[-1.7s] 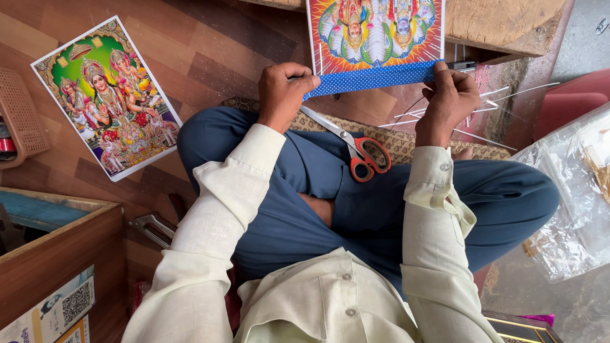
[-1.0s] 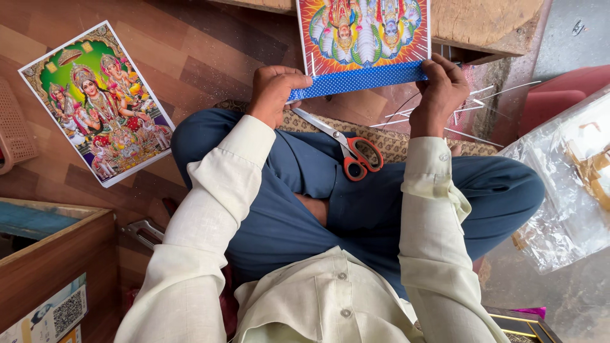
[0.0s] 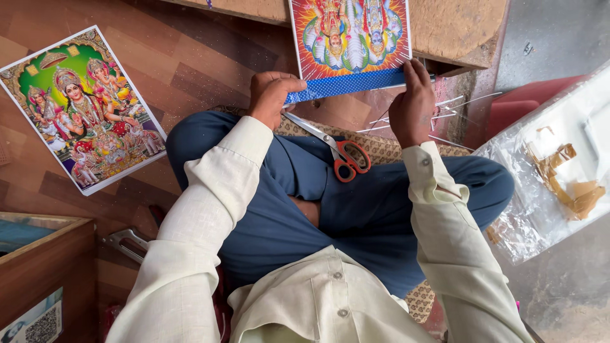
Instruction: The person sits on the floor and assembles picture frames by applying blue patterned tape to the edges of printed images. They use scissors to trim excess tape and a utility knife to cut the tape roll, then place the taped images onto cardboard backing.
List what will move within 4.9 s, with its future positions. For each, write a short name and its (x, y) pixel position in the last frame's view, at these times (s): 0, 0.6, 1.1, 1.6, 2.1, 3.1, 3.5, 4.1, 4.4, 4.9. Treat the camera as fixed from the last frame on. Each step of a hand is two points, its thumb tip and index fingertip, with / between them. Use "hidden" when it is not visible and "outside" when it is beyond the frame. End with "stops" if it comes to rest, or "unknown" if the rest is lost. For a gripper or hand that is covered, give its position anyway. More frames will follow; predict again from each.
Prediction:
deity picture panel with red-orange rays: (351, 36) (358, 35) (358, 35) (358, 35) (358, 35) (357, 4) (434, 23) (345, 74) (348, 79) (350, 86)
orange-handled scissors: (333, 145) (334, 144) (331, 167) (318, 136) (318, 138) (336, 149) stops
blue polka-dot tape roll: (289, 106) hidden hidden (295, 100) (293, 100) outside stops
left hand: (303, 84)/(299, 85) (303, 77)/(306, 78) (302, 76)/(304, 76) (301, 74)/(304, 76) (298, 74)/(301, 77) (262, 3)/outside (358, 17)/outside (297, 44)/(291, 28) (290, 24)/(292, 26) (288, 39)/(290, 41)
right hand: (409, 96)/(408, 65) (346, 170)/(349, 149) (334, 180)/(324, 178) (318, 150)/(312, 138) (314, 156)/(315, 139) (326, 68)/(328, 66) (433, 105)/(441, 98) (408, 68)/(410, 56) (420, 59)/(416, 65) (420, 67)/(418, 73)

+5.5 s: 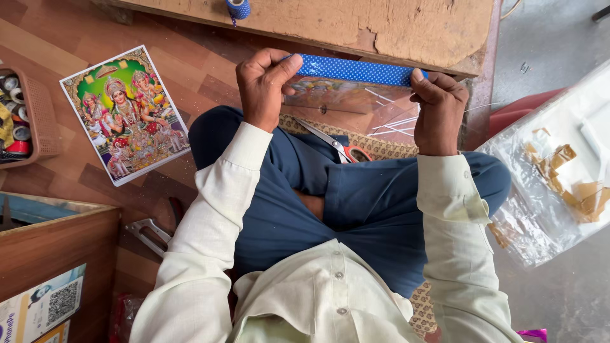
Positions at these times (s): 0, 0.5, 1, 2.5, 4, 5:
deity picture panel with red-orange rays: (348, 84) (337, 82) (336, 84) (343, 89) (347, 70) (348, 83)
black and silver utility knife: hidden hidden hidden hidden (448, 110) (382, 110)
left hand: (297, 54)/(297, 61) (304, 47)/(304, 57) (307, 47)/(309, 60) (304, 62)/(303, 72) (291, 40)/(294, 47) (295, 62)/(297, 73)
right hand: (417, 75)/(417, 88) (349, 75)/(373, 40) (333, 56)/(347, 54) (361, 83)/(361, 72) (441, 108)/(461, 84) (382, 124)/(378, 86)

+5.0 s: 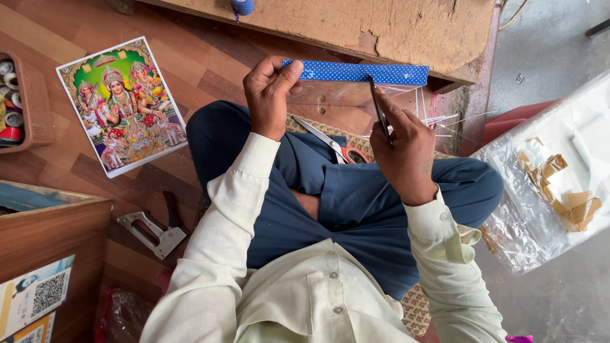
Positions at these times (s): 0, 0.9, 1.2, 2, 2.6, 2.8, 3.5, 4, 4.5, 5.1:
deity picture panel with red-orange rays: (348, 84) (351, 83) (349, 84) (350, 86) (349, 91) (351, 92) (340, 79) (343, 80) (335, 79) (349, 79)
black and silver utility knife: (380, 112) (362, 133) (356, 131) (349, 132) (364, 115) (443, 89) (387, 124) stops
left hand: (296, 61)/(298, 72) (303, 64)/(302, 77) (302, 67)/(302, 77) (303, 71)/(302, 83) (300, 77)/(300, 83) (300, 77)/(301, 83) (300, 56)/(304, 61) (307, 47)/(308, 58) (309, 48)/(311, 57) (331, 74)/(335, 43)
right hand: (380, 126)/(377, 89) (362, 130)/(375, 91) (356, 129)/(371, 89) (349, 131)/(368, 91) (362, 109)/(387, 70) (443, 85)/(479, 60) (357, 74)/(371, 46) (348, 57)/(360, 59) (343, 71)/(337, 59) (348, 77)/(357, 32)

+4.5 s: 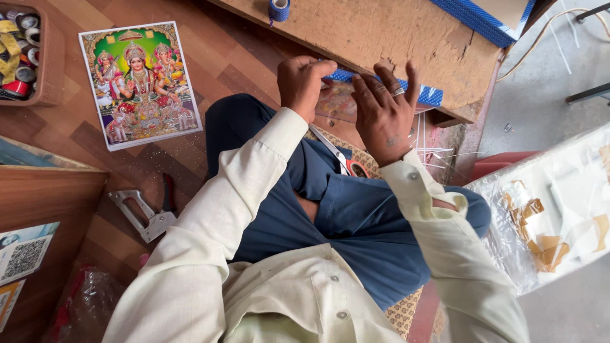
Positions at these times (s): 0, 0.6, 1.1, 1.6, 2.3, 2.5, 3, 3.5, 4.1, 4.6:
deity picture panel with red-orange rays: (351, 95) (364, 97) (369, 105) (366, 103) (373, 98) (372, 98) (367, 97) (383, 95) (379, 101) (377, 101)
left hand: (332, 63)/(331, 72) (348, 90)/(356, 63) (394, 88)/(375, 85) (393, 80)/(374, 64) (362, 78)/(368, 77) (364, 73)/(363, 78) (344, 71)/(335, 61) (371, 85)/(384, 71) (369, 85)/(386, 74) (379, 71)/(390, 58)
right hand: (361, 89)/(358, 77) (364, 96)/(379, 57) (420, 90)/(418, 97) (432, 97)/(452, 87) (379, 91)/(386, 82) (385, 91)/(387, 80) (415, 93)/(416, 87) (335, 121)/(349, 117) (333, 136)/(348, 121) (339, 133)/(353, 129)

